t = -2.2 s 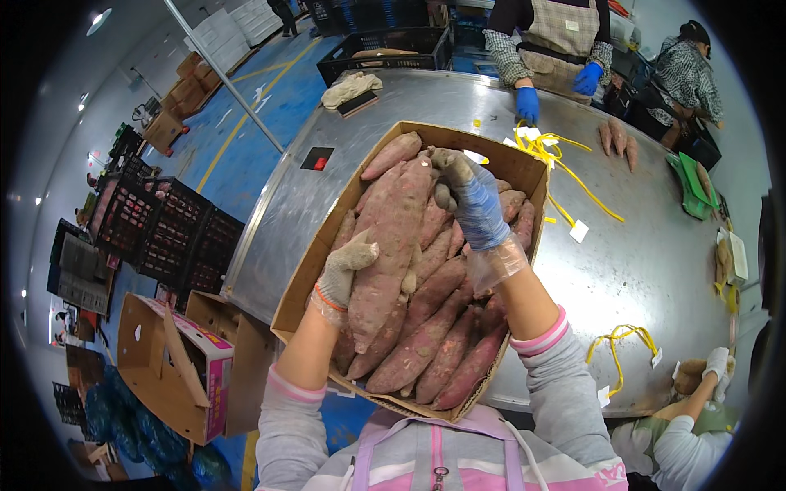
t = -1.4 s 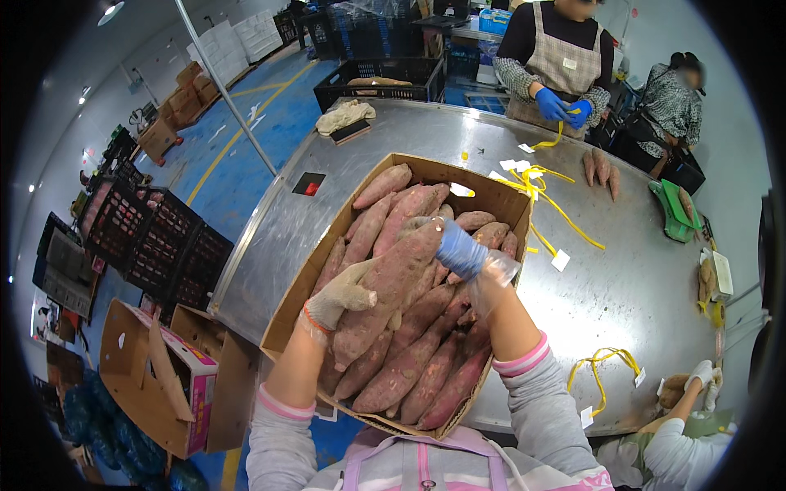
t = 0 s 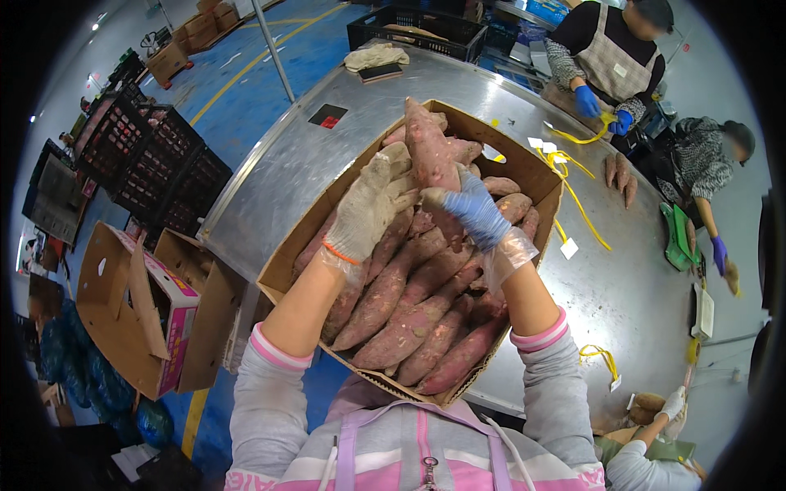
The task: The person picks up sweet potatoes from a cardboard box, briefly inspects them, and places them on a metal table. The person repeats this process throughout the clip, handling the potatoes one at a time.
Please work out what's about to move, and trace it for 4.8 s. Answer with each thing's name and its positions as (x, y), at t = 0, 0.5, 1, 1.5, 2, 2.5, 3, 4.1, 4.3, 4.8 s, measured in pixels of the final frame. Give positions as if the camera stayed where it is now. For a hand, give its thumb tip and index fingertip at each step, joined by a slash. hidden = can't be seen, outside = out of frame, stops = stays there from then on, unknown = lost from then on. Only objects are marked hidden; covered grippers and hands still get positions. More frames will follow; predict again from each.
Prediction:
large tapered sweet potato: (434, 166) (602, 188) (601, 281) (603, 285) (606, 293) stops
dusty brownish sweet potato: (508, 210) (508, 210) (508, 210) (508, 210) (468, 209) (423, 191) (437, 193) (457, 201) (441, 219) (440, 228)
left hand: (374, 155)/(406, 149) (375, 162)/(394, 169) (376, 171)/(381, 173) (395, 175)/(401, 173) (422, 192)/(421, 183) (445, 212)/(445, 211) (433, 232)/(420, 179) (461, 237)/(436, 182) (439, 212)/(436, 191) (413, 203)/(439, 216)
right hand: (425, 192)/(428, 164) (608, 193)/(583, 185) (585, 292)/(605, 291) (545, 211)/(551, 183) (499, 219)/(493, 202) (437, 306)/(408, 295) (477, 149)/(468, 151) (493, 146)/(475, 157) (492, 149)/(473, 158) (489, 152)/(474, 142)

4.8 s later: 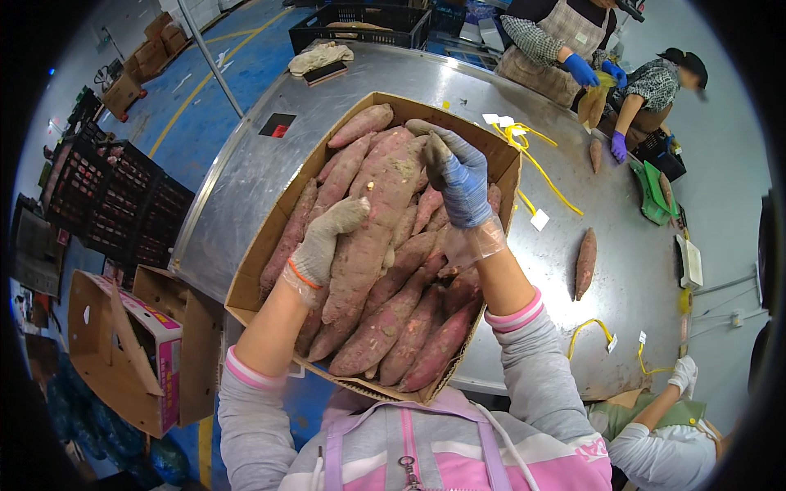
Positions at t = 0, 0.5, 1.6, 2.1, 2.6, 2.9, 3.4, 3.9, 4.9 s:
dusty brownish sweet potato: (373, 231) (381, 210) (342, 152) (599, 178) (577, 253) (583, 252) (569, 259) stops
slender sweet potato: (454, 167) (454, 167) (454, 167) (454, 167) (454, 167) (454, 167) (443, 164) (429, 172) (379, 204)
left hand: (357, 204)/(390, 212) (396, 225)/(384, 187) (295, 156)/(335, 150) (320, 164)/(349, 171) (322, 170)/(343, 180) (324, 172)/(346, 180) (351, 177)/(366, 181) (374, 180)/(400, 202) (364, 184)/(385, 189)
right hand: (431, 137)/(415, 129) (440, 127)/(412, 141) (459, 134)/(404, 130) (604, 198)/(564, 173) (558, 255)/(569, 251) (565, 262)/(592, 253) (447, 178)/(432, 154) (424, 185)/(409, 166) (443, 123)/(418, 158)

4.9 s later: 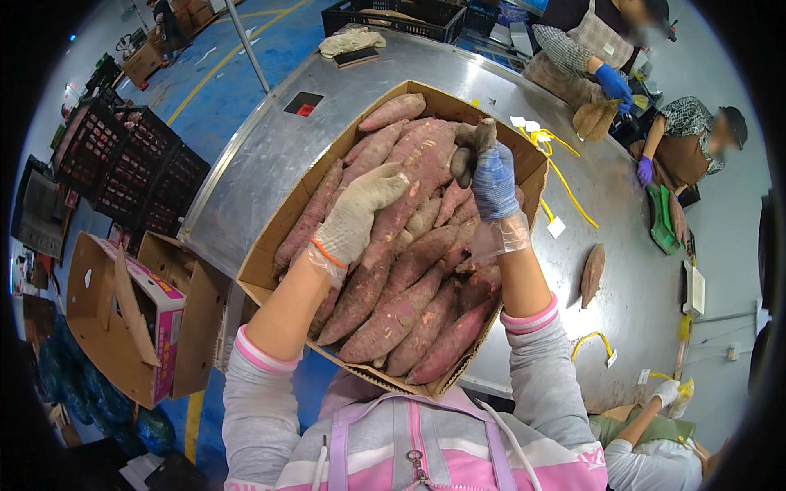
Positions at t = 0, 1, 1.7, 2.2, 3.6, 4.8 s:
slender sweet potato: (411, 190) (464, 117) hidden hidden (581, 249) (581, 249)
thick scuffed red sweet potato: (411, 139) (411, 139) (411, 139) (419, 153) (442, 196) (432, 202)
left hand: (399, 169)/(417, 177) (383, 163)/(387, 147) (390, 171)/(388, 158) (391, 170)/(376, 149) (413, 222)/(419, 170) (438, 221)/(435, 225)
right hand: (482, 118)/(453, 150) (472, 173)/(467, 163) (537, 153)/(550, 130) (452, 145)/(442, 129) (491, 154)/(474, 163) (494, 143)/(485, 131)

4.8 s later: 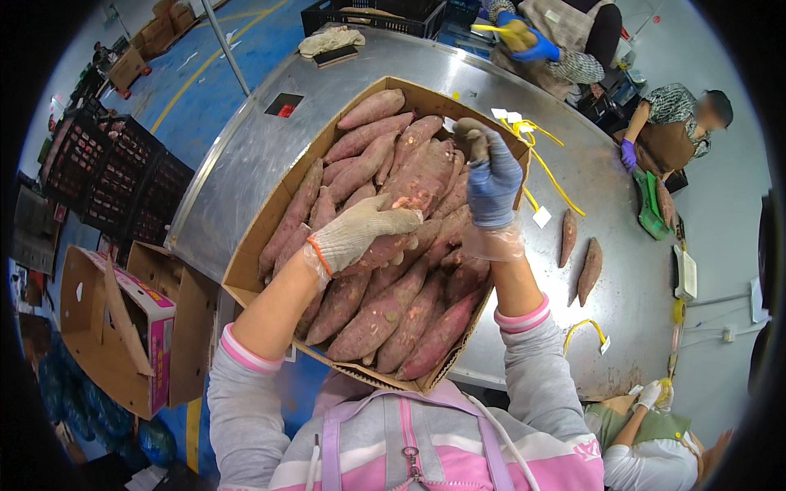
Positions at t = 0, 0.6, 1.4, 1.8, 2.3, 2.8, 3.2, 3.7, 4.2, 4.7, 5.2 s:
dusty brownish sweet potato: (589, 270) (589, 270) (589, 270) (589, 270) (622, 261) (602, 249) stops
thick scuffed red sweet potato: (410, 196) (397, 194) (590, 213) (583, 231) (591, 238) (591, 238) (591, 238) (591, 238) (591, 238) (591, 238) hidden
long reddish sweet potato: (405, 255) (399, 258) (390, 263) (418, 239) (426, 228) (435, 224) (393, 226) (359, 236) (362, 248) (330, 170) (335, 187)
left hand: (418, 215)/(416, 219) (392, 168)/(428, 191) (409, 253)/(397, 223) (400, 254)/(379, 229) (403, 244)/(384, 221) (390, 176)/(408, 179) (402, 223)/(397, 190) (388, 214)/(398, 195) (378, 205)/(408, 196) (326, 147)/(336, 130) (325, 140)/(350, 134)
right hand: (472, 134)/(462, 123) (440, 169)/(455, 148) (583, 219)/(579, 217) (566, 242)/(588, 247) (583, 273)/(604, 269) (549, 175)/(550, 153) (412, 135)/(407, 143) (415, 133)/(398, 158) (430, 139)/(405, 151) (357, 204)/(375, 158) (391, 167)/(376, 199)

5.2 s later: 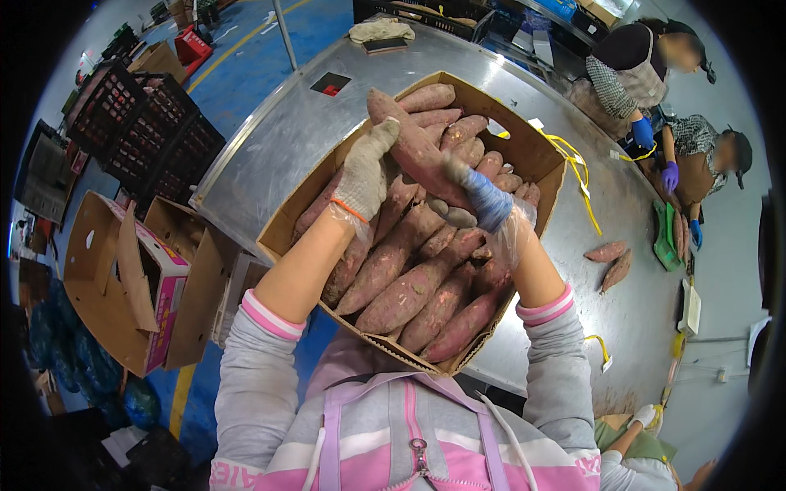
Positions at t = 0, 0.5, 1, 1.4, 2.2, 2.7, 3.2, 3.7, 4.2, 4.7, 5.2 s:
long reddish sweet potato: (418, 151) (445, 128) (614, 249) (599, 269) (639, 283) hidden hidden hidden hidden hidden hidden
smooth pink sweet potato: (488, 167) (488, 167) (488, 167) (488, 167) (482, 170) (447, 199) (438, 164) (430, 188) (441, 169) (431, 192) (444, 159)
left hand: (387, 117)/(407, 118) (362, 115)/(385, 117) (388, 140)/(390, 140) (377, 154)/(380, 149) (424, 169)/(424, 159) (434, 157)/(455, 195) (445, 202)/(450, 158) (429, 220)/(444, 184) (451, 205)/(448, 154) (420, 214)/(451, 194) (444, 188)/(428, 140)
right hand: (447, 152)/(424, 182) (410, 174)/(420, 157) (591, 248)/(582, 255) (587, 271)/(590, 282) (465, 203)/(455, 189) (463, 265)/(436, 244) (472, 112)/(442, 111) (490, 122)/(427, 129) (505, 107)/(460, 99) (492, 136)/(438, 118) (469, 120)/(462, 116)

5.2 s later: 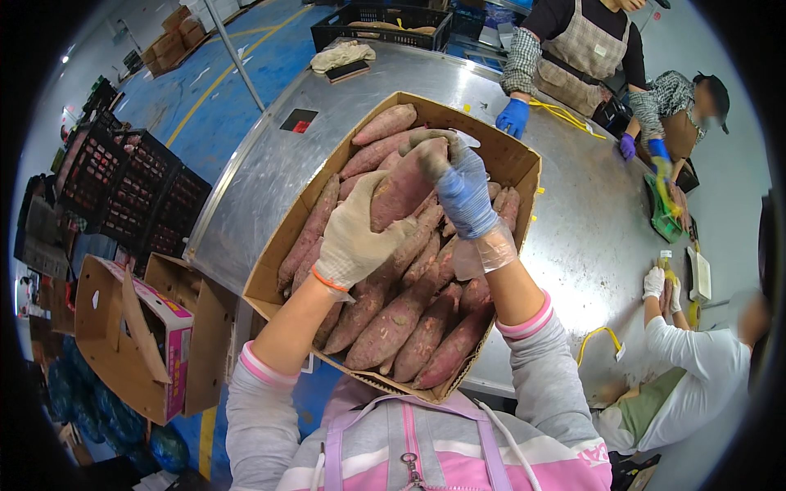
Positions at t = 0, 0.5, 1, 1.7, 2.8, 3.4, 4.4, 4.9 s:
smooth pink sweet potato: (403, 190) (372, 207) (336, 162) (581, 233) hidden (585, 229) (585, 229) hidden
pointed reddish sweet potato: hidden hidden hidden hidden hidden hidden (383, 207) (347, 206)
yellow mesh bag with white tag: hidden (612, 176) (612, 176) (612, 176) (585, 136) (531, 140) stops
folded yellow mesh bag with tag: hidden hidden hidden (535, 205) (535, 205) (535, 205) (519, 195) (538, 172)
left hand: (407, 219)/(384, 173) (350, 185)/(393, 188) (332, 173)/(346, 158) (364, 200)/(356, 187) (364, 209)/(363, 195) (390, 212)/(387, 196) (400, 230)/(395, 204) (344, 201)/(349, 188)
right hand: (420, 146)/(415, 141) (416, 144)/(415, 131) (356, 231)/(364, 222) (573, 249)/(577, 260) (586, 151)/(593, 152) (484, 246)/(475, 228) (514, 189)/(526, 173) (550, 190)/(548, 196)

